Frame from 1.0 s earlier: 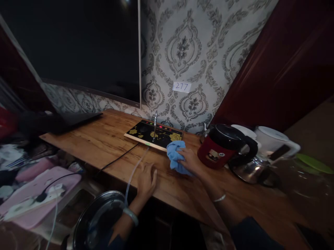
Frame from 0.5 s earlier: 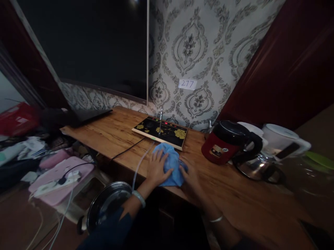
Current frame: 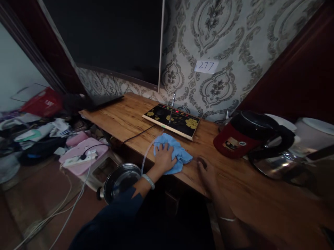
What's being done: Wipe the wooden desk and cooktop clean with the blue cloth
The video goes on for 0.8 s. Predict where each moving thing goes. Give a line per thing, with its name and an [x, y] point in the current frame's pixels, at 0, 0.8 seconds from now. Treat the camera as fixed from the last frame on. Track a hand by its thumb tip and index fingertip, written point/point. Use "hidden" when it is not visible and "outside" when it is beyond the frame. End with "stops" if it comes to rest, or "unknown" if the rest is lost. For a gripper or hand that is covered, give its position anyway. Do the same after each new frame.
blue cloth: [173, 153] [151, 150]
left hand: [176, 158]/[173, 149] [153, 154]/[152, 145]

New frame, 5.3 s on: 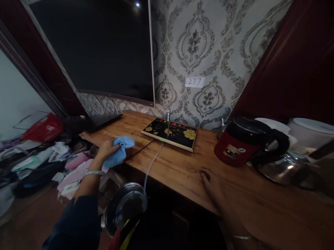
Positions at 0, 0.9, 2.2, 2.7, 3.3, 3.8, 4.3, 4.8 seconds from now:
blue cloth: [118, 151] hidden [202, 177] [203, 181] [196, 175] [269, 199] [306, 219] [232, 195]
right hand: [203, 173]/[198, 171] [203, 172]/[198, 170] [223, 174]/[219, 167] [210, 181]/[213, 169] [191, 181]/[191, 167] [262, 198]/[262, 185] [295, 213]/[298, 204] [225, 195]/[226, 182]

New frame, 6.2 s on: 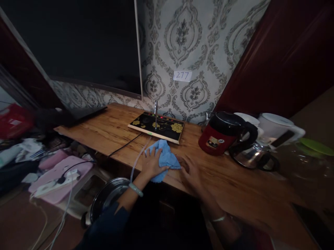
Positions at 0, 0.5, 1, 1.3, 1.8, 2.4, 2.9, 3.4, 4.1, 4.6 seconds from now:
blue cloth: [162, 158] [162, 156] [159, 173] [134, 154] [135, 157] [159, 161] [179, 163] [184, 176] [211, 192] [172, 172]
left hand: [167, 168]/[160, 149] [164, 156]/[161, 148] [157, 177]/[157, 167] [136, 149]/[134, 143] [134, 157]/[136, 149] [157, 159]/[159, 149] [180, 167]/[183, 157] [177, 182]/[182, 172] [206, 202]/[212, 190] [166, 178]/[171, 167]
right hand: [182, 166]/[180, 156] [191, 170]/[187, 165] [190, 171]/[187, 166] [191, 171]/[187, 167] [190, 171]/[187, 167] [191, 170]/[187, 166] [198, 166]/[197, 159] [206, 165]/[203, 160] [234, 179]/[228, 173] [221, 179]/[216, 175]

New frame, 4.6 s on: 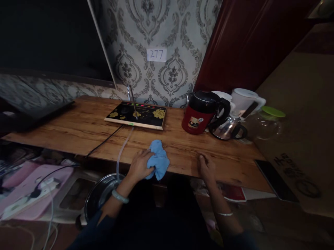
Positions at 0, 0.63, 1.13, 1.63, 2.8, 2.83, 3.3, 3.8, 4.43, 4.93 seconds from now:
blue cloth: [158, 160] [142, 149] [105, 152] [119, 150] [85, 136] [83, 137] [54, 145] [121, 141] [118, 161] [81, 138]
left hand: [152, 167]/[156, 155] [143, 152]/[141, 144] [108, 147]/[109, 143] [118, 152]/[120, 147] [88, 137]/[87, 135] [85, 139]/[85, 137] [57, 141]/[51, 146] [122, 138]/[123, 132] [119, 154]/[122, 149] [89, 138]/[87, 133]
right hand: [202, 156]/[197, 153] [196, 158]/[195, 157] [195, 159]/[194, 158] [195, 159]/[194, 159] [193, 159]/[192, 159] [193, 159]/[192, 159] [193, 159]/[192, 158] stops

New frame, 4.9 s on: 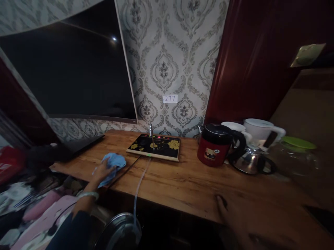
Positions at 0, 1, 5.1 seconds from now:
black smartphone: [320, 217] [320, 217] [223, 193]
left hand: [116, 167]/[114, 163] [166, 177]/[164, 175] [202, 195]/[207, 185]
right hand: [219, 196]/[216, 195] [221, 193]/[214, 189] [236, 214]/[232, 210]

